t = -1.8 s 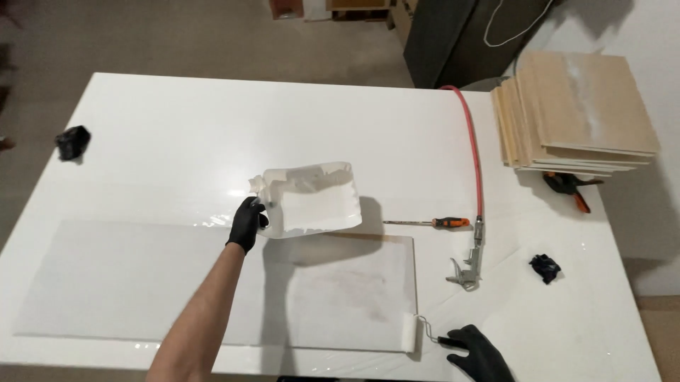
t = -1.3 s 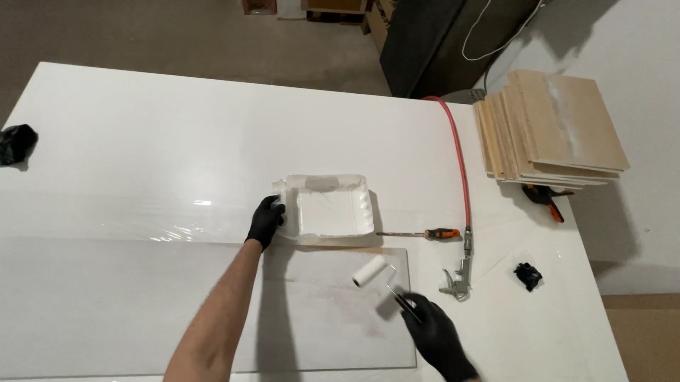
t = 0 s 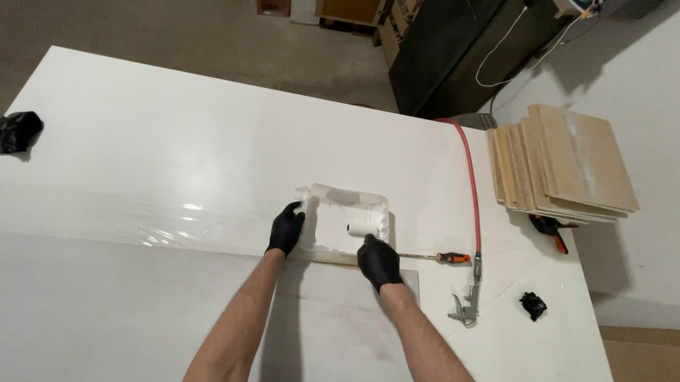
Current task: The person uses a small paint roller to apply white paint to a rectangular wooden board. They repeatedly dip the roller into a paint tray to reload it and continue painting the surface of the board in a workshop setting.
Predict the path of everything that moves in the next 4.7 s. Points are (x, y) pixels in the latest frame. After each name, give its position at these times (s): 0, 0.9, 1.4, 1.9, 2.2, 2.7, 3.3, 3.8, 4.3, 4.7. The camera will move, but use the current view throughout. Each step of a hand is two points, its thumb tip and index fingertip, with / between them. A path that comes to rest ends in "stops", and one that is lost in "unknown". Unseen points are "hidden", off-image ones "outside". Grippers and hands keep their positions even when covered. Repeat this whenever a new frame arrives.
small paint roller: (365, 232) (418, 290) (413, 289) (368, 279) (370, 279) (403, 289) (386, 292) (324, 273) (243, 260) (333, 286)
left hand: (302, 212)/(300, 204) (232, 338)/(221, 327) outside outside outside outside outside outside stops
right hand: (365, 244)/(365, 239) (443, 295)/(433, 285) (442, 294)/(422, 287) (386, 283)/(385, 280) (395, 287)/(381, 277) (432, 293)/(412, 286) (409, 302)/(395, 292) (348, 278)/(334, 269) (263, 264)/(258, 260) (359, 292)/(343, 284)

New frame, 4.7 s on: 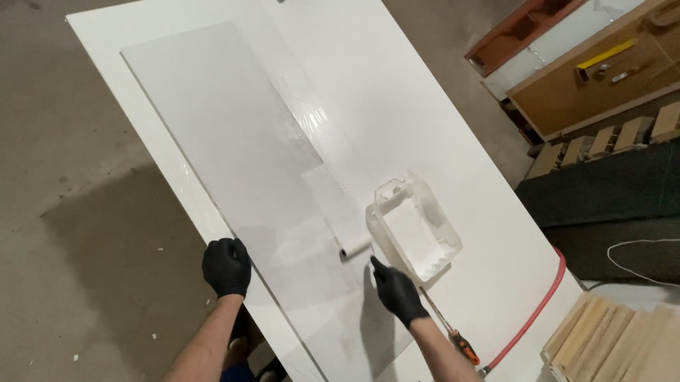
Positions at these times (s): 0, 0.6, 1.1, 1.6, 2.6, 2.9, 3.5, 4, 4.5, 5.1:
small paint roller: (363, 251) (344, 224) (329, 228) (333, 248) (377, 300) (379, 287) (388, 271) (396, 279) (437, 342) (413, 348)
left hand: (234, 239)/(235, 253) (234, 240)/(235, 252) (237, 240)/(238, 255) (236, 239)/(237, 253) (232, 239)/(233, 250) (230, 238)/(234, 252) (233, 237)/(233, 250) (231, 236)/(230, 249) (229, 240)/(230, 254) (221, 241)/(219, 251)
right hand: (377, 276)/(369, 259) (354, 241)/(355, 239) (343, 250)/(335, 235) (349, 273)/(338, 254) (395, 328)/(387, 307) (387, 316)/(385, 295) (399, 296)/(393, 278) (408, 305)/(402, 284) (450, 351)/(443, 340) (408, 378)/(414, 358)

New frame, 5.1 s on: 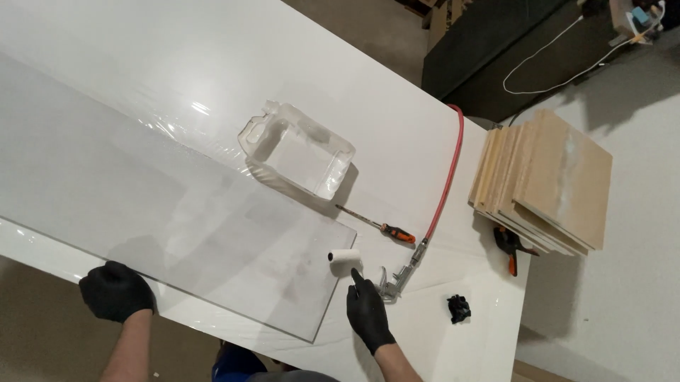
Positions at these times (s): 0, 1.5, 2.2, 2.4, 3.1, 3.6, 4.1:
small paint roller: (348, 261) (359, 237) (347, 239) (335, 247) (313, 282) (333, 250) (332, 242)
left hand: (108, 270)/(114, 280) (116, 273)/(122, 284) (116, 270)/(121, 279) (115, 271)/(121, 279) (275, 285)/(283, 278) (247, 291)/(260, 283) (227, 314)/(239, 308)
right hand: (353, 288)/(353, 268) (356, 261)/(362, 244) (348, 264)/(351, 249) (334, 277)/(339, 259) (317, 326)/(318, 300) (334, 282)/(336, 263) (334, 270)/(336, 252)

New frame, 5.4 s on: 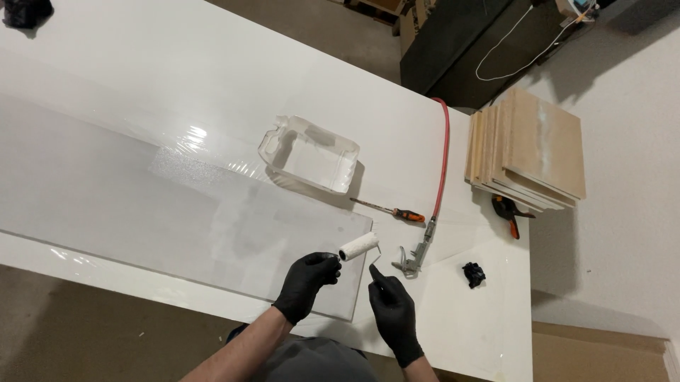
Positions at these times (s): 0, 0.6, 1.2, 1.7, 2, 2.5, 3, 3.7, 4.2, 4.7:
small paint roller: (364, 251) (377, 226) (384, 233) (365, 249) (369, 243) (348, 211) (359, 217) (347, 209) (354, 222) (351, 241)
left hand: (335, 262)/(336, 259) (299, 293)/(303, 287) (310, 279)/(312, 272) (340, 258)/(340, 254) (336, 260)/(336, 261) (297, 275)/(297, 273) (290, 273)/(291, 271) (296, 265)/(297, 263) (293, 261)/(293, 260) (326, 247)/(325, 243)
right hand: (373, 286)/(373, 266) (381, 249)/(382, 233) (388, 266)/(391, 248) (372, 283)/(373, 263) (379, 275)/(379, 257) (348, 235)/(351, 218) (360, 247)/(363, 230) (348, 230)/(351, 215) (356, 254)/(358, 237) (355, 280)/(358, 258)

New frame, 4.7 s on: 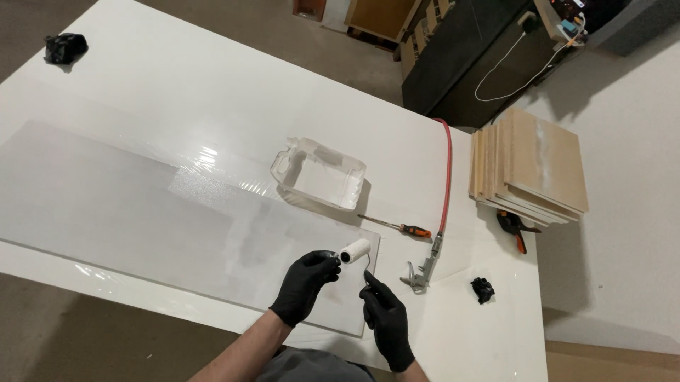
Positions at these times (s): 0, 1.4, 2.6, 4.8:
small paint roller: (359, 256) hidden (359, 273) (317, 170)
small crumpled black plastic piece: (482, 290) (496, 291) (242, 332) hidden
left hand: (335, 261)/(334, 258) (488, 298)/(482, 295) (235, 326)/(243, 330) unknown

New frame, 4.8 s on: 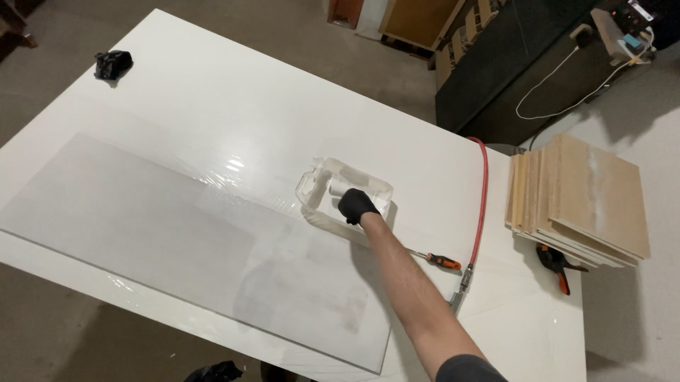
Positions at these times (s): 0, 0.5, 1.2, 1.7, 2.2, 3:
small paint roller: (342, 190) (333, 205) (384, 293) (372, 286) (365, 259) (397, 274)
small crumpled black plastic piece: hidden hidden (248, 360) (239, 372) (261, 322) (308, 220)
right hand: (344, 213)/(349, 211) (337, 215)/(339, 211) (382, 315)/(384, 298) (363, 309)/(370, 289) (381, 281)/(374, 268) (416, 285)/(402, 273)

